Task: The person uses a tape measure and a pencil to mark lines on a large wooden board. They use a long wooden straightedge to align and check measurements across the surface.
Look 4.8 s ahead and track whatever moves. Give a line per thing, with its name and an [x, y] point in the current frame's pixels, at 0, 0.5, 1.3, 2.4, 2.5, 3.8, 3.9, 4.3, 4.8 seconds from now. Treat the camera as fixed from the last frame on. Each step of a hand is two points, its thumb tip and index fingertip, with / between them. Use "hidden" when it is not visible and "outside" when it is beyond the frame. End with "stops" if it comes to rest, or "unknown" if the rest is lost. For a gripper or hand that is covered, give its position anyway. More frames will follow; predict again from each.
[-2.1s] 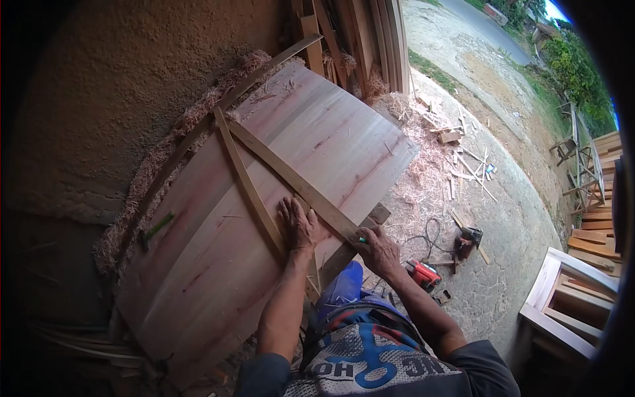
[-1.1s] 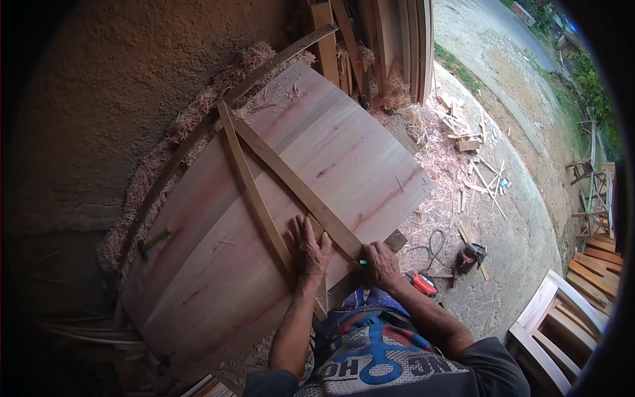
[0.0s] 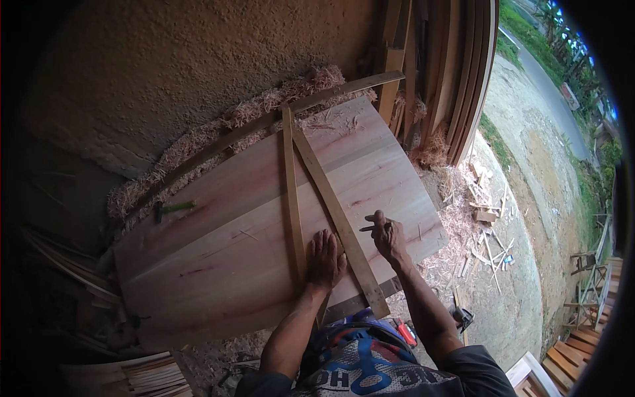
large wooden carpenter's square: [322, 206] [323, 206] [329, 212] [330, 205] [335, 201] [192, 281] [189, 293] [170, 297] [169, 305]
green pencil: [375, 227] [345, 198] [384, 280] hidden hidden [375, 313] [383, 308] [342, 300] [286, 300]
left hand: [344, 257]/[331, 235] [344, 256]/[334, 236] [346, 256]/[334, 234] [347, 247]/[334, 228] [349, 247]/[336, 228] [207, 307]/[207, 316] [197, 312]/[200, 322] [166, 302]/[173, 310] [142, 309]/[142, 315]
right hand: [374, 214]/[369, 223] [346, 199]/[342, 198] [384, 285]/[387, 284] [401, 277]/[406, 291] [397, 285]/[397, 294] [369, 313]/[369, 311] [376, 308]/[378, 308] [337, 299]/[335, 296] [276, 297]/[286, 297]

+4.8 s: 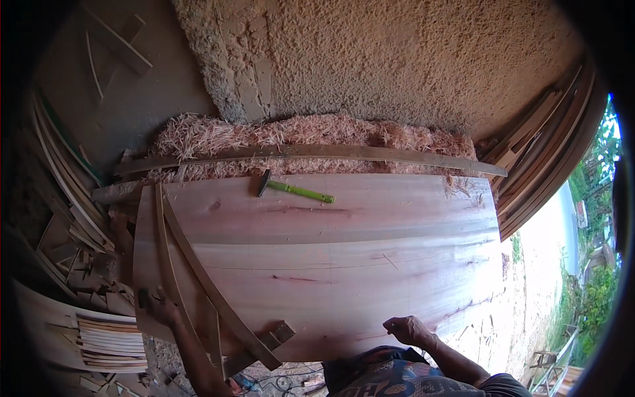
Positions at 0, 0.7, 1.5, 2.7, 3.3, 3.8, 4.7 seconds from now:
green pencil: [393, 330] [380, 311] [406, 317] [373, 243] [369, 244] [370, 244] [371, 177]
green tape measure with yellow blade: [145, 297] [235, 326] [396, 334] [381, 364] [378, 362] [377, 362] [397, 331]
left hand: [157, 286]/[151, 292] [129, 295]/[129, 296] [397, 336]/[370, 313] [377, 354]/[381, 353] [374, 354]/[376, 351] [373, 356]/[376, 355] [381, 314]/[382, 321]
right hand: [386, 326]/[387, 326] [368, 317]/[356, 298] [391, 325]/[383, 327] [370, 259]/[369, 257] [366, 260]/[365, 258] [367, 259]/[366, 258] [365, 178]/[365, 168]

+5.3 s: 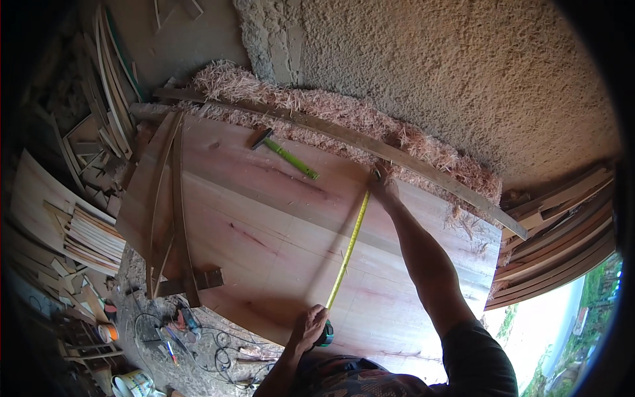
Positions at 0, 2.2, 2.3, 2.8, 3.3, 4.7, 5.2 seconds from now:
green pencil: [377, 173] [380, 171] [381, 172] [383, 169] [376, 172] [367, 174] [362, 172]
green tape measure with yellow blade: [323, 333] [306, 309] [307, 310] [308, 310] [308, 316] [313, 309] [304, 305]
left hand: [326, 310]/[325, 317] [310, 290]/[307, 299] [310, 290]/[307, 299] [311, 287]/[308, 297] [308, 295]/[309, 300] [310, 280]/[306, 290] [308, 281]/[307, 289]
right hand: [372, 176]/[377, 163] [360, 171]/[358, 171] [360, 172]/[358, 172] [364, 163]/[362, 163] [363, 168]/[365, 160] [356, 171]/[354, 164] [353, 170]/[352, 164]

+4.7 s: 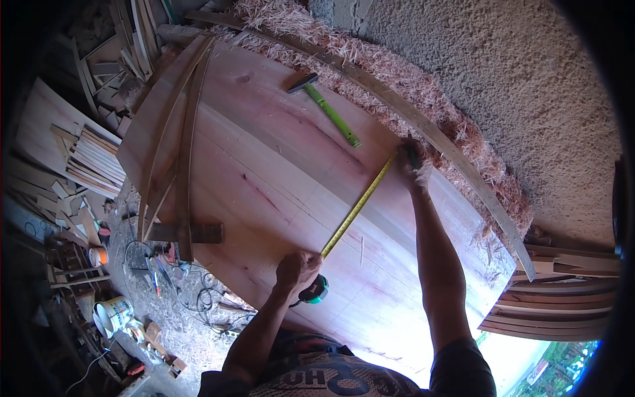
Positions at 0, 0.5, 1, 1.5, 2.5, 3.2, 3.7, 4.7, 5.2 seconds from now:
green pencil: [413, 158] [408, 153] [407, 152] [410, 153] [408, 151] [421, 161] [403, 195] [389, 217] [386, 218]
green tape measure with yellow blade: [315, 289] [306, 281] [304, 275] [306, 277] [306, 277] [307, 276] [308, 275] stops
right hand: [402, 150]/[402, 142] [399, 147]/[399, 141] [399, 146]/[399, 138] [401, 149]/[401, 140] [400, 149]/[399, 139] [414, 151]/[416, 139] [402, 185]/[393, 175] [378, 212]/[376, 211] [374, 214]/[372, 214]

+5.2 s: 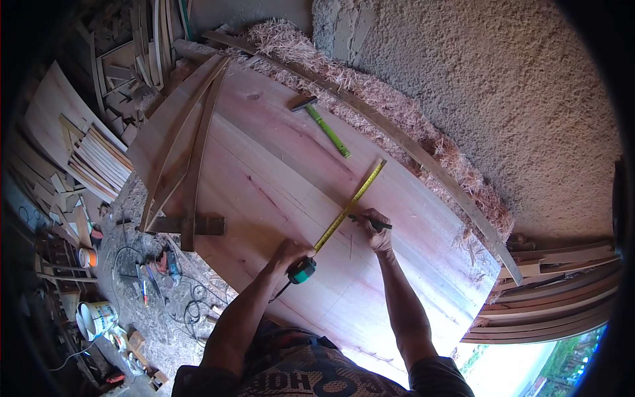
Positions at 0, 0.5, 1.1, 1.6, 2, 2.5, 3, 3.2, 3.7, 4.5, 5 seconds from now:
green pencil: [372, 221] [371, 222] [370, 222] [409, 188] [403, 157] [401, 154] [392, 149] [390, 146] [389, 148] [387, 146] [391, 155]
green tape measure with yellow blade: [302, 270] [301, 270] [300, 272] [299, 273] [296, 276] [295, 278] [290, 276] [290, 275] [288, 274] [286, 273] [291, 275]
right hand: [362, 217]/[359, 219] [361, 219]/[358, 220] [359, 219]/[356, 219] [387, 178]/[393, 178] [385, 158]/[384, 156] [384, 153]/[381, 153] [377, 155]/[375, 149] [375, 153]/[375, 148] [375, 154]/[372, 148] [372, 150]/[372, 146] [370, 162]/[371, 160]

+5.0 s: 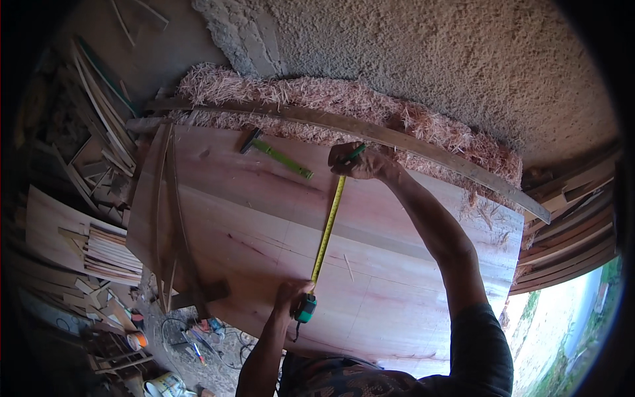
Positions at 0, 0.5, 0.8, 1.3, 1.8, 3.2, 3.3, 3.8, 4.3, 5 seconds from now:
green pencil: [354, 154] [341, 177] [340, 177] [343, 177] [342, 179] [363, 177] [364, 177] [371, 176] [384, 188] [355, 221]
right hand: [335, 172]/[336, 169] [332, 202]/[334, 201] [333, 201]/[333, 198] [334, 202]/[333, 199] [334, 200]/[335, 198] [354, 166]/[350, 160] [355, 168]/[350, 161] [364, 167]/[359, 157] [374, 170]/[363, 174] [338, 211]/[332, 201]

